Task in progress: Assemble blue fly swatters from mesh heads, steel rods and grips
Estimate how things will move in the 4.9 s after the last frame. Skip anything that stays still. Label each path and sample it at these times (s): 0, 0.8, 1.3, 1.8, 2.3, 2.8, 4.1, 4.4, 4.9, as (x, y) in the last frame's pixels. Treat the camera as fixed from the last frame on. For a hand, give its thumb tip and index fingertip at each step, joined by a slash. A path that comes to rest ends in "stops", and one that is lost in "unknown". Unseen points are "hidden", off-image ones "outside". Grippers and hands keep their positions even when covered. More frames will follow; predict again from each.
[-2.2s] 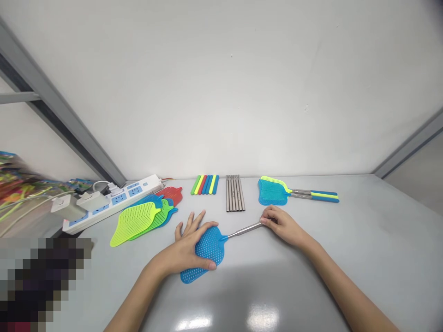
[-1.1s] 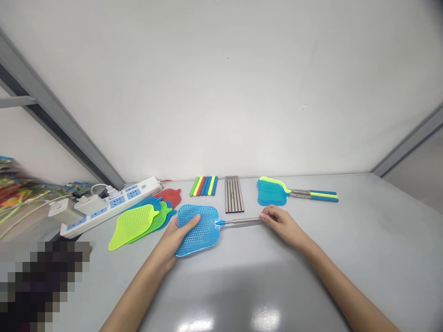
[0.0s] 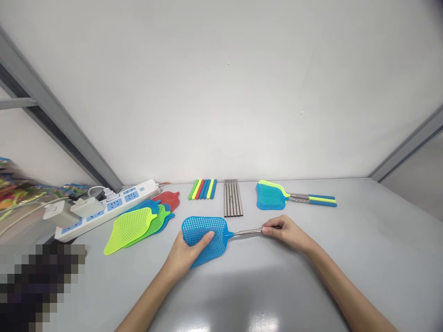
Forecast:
steel rod: (256, 231) (256, 228) (257, 225) (260, 223) (265, 227) (266, 227) (261, 213) (265, 222) (268, 222)
left hand: (215, 232)/(212, 229) (206, 224)/(209, 223) (206, 223)/(209, 222) (206, 224)/(210, 224) (209, 225)/(213, 225) (211, 226)/(214, 226) (207, 224)/(211, 221) (212, 227)/(217, 224) (214, 228)/(218, 225)
right hand: (265, 229)/(271, 240) (272, 210)/(268, 220) (274, 210)/(272, 227) (279, 206)/(275, 225) (286, 208)/(278, 225) (273, 208)/(276, 226) (292, 199)/(282, 206) (284, 203)/(282, 216) (287, 202)/(283, 217)

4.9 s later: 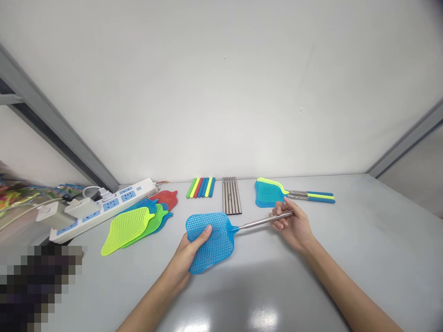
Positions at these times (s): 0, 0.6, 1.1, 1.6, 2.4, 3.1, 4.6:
blue mesh swatter head: (211, 241) (213, 244) (213, 246) (213, 247) (217, 246) (211, 276) (210, 268)
steel rod: (267, 220) (272, 224) (273, 226) (273, 227) (275, 220) (263, 200) (257, 202)
left hand: (212, 227)/(217, 224) (217, 230)/(219, 227) (218, 233)/(219, 229) (222, 242)/(219, 239) (217, 230)/(220, 228) (228, 269)/(227, 279) (224, 261)/(225, 274)
right hand: (286, 199)/(281, 214) (270, 213)/(271, 240) (269, 216)/(273, 244) (269, 216)/(278, 242) (281, 199)/(268, 213) (267, 164)/(275, 189) (258, 171)/(266, 191)

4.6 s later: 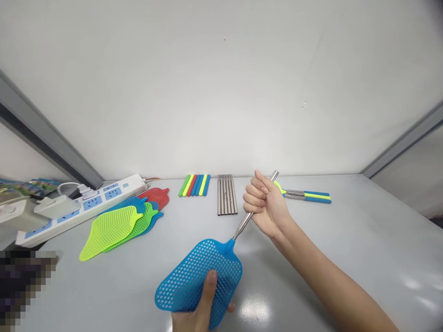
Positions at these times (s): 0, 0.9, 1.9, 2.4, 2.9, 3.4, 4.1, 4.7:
blue mesh swatter head: (202, 279) (206, 268) (199, 246) (198, 244) (192, 250) (189, 249) stops
steel rod: (256, 205) (260, 206) (266, 197) (265, 202) (257, 207) (253, 207) stops
left hand: (219, 270)/(219, 283) (217, 260)/(214, 267) (177, 229)/(202, 224) (178, 230)/(210, 222) (173, 227)/(208, 215) (172, 227)/(205, 214) (173, 229)/(210, 221) (174, 229)/(206, 218)
right hand: (258, 171)/(267, 193) (262, 177)/(267, 194) (274, 171)/(280, 191) (271, 178)/(274, 195) (263, 185)/(266, 199) (259, 187)/(264, 200) stops

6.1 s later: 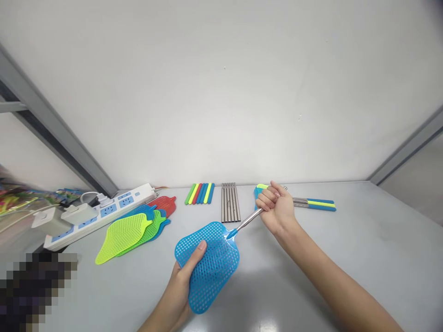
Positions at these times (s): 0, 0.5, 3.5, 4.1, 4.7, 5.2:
blue mesh swatter head: (209, 264) (207, 259) (193, 240) (151, 241) (128, 242) (136, 238)
steel rod: (262, 209) (261, 208) (255, 209) (214, 202) (209, 220) (213, 224)
left hand: (209, 245)/(211, 237) (208, 243)/(209, 236) (219, 253)/(222, 224) (204, 216)/(208, 205) (186, 235)/(200, 215) (187, 238)/(203, 219)
right hand: (272, 182)/(279, 198) (273, 182)/(279, 198) (269, 187)/(275, 198) (252, 193)/(240, 194) (218, 191)/(213, 194) (217, 198)/(219, 196)

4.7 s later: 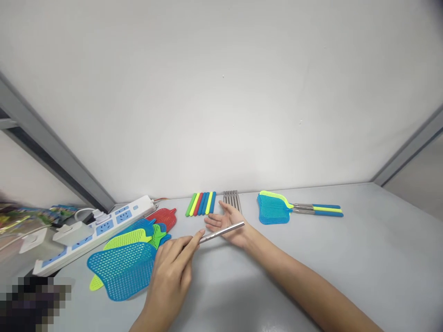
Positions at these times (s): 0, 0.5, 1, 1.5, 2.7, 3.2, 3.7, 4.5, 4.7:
blue mesh swatter head: (125, 269) (134, 263) (137, 259) (135, 263) (131, 267) (138, 266) (138, 270) (146, 298) (146, 299)
steel rod: (213, 235) (218, 240) (220, 240) (218, 239) (220, 241) (218, 238) (220, 238) (229, 251) (229, 252)
blue handle grip: (213, 202) (213, 202) (213, 202) (217, 200) (236, 158) (274, 168) (264, 194) (269, 230) (268, 232)
left hand: (189, 254)/(204, 232) (191, 257)/(207, 236) (193, 256)/(208, 236) (193, 255)/(207, 235) (193, 256)/(207, 235) (196, 253)/(208, 233) (199, 255)/(209, 233) (216, 264)/(222, 252) (216, 265)/(222, 251)
right hand: (221, 202)/(215, 205) (220, 209)/(222, 206) (219, 213)/(224, 209) (221, 209)/(223, 206) (242, 189)/(251, 167) (276, 175)/(279, 158) (265, 193)/(268, 188) (275, 229)/(280, 224) (274, 232)/(277, 225)

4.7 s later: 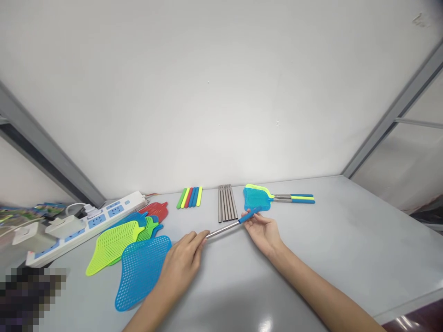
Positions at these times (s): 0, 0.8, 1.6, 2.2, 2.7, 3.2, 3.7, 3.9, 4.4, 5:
blue mesh swatter head: (143, 270) (142, 270) (150, 269) (156, 275) (155, 280) stops
steel rod: (215, 233) (214, 236) (221, 239) (225, 249) stops
blue handle grip: (248, 216) (246, 222) (243, 231) (248, 241) (248, 243) stops
left hand: (203, 243)/(209, 233) (205, 244)/(211, 236) (212, 247)/(218, 239) (218, 255)/(224, 247) (218, 256)/(217, 262) (218, 256)/(215, 265) (218, 256)/(215, 266) (218, 256)/(215, 266) (219, 256)/(216, 266) (218, 256)/(217, 263)
right hand: (254, 217)/(256, 210) (244, 221)/(243, 217) (259, 206)/(249, 209) (252, 212)/(238, 218) (249, 217)/(235, 222) (246, 219)/(234, 223) stops

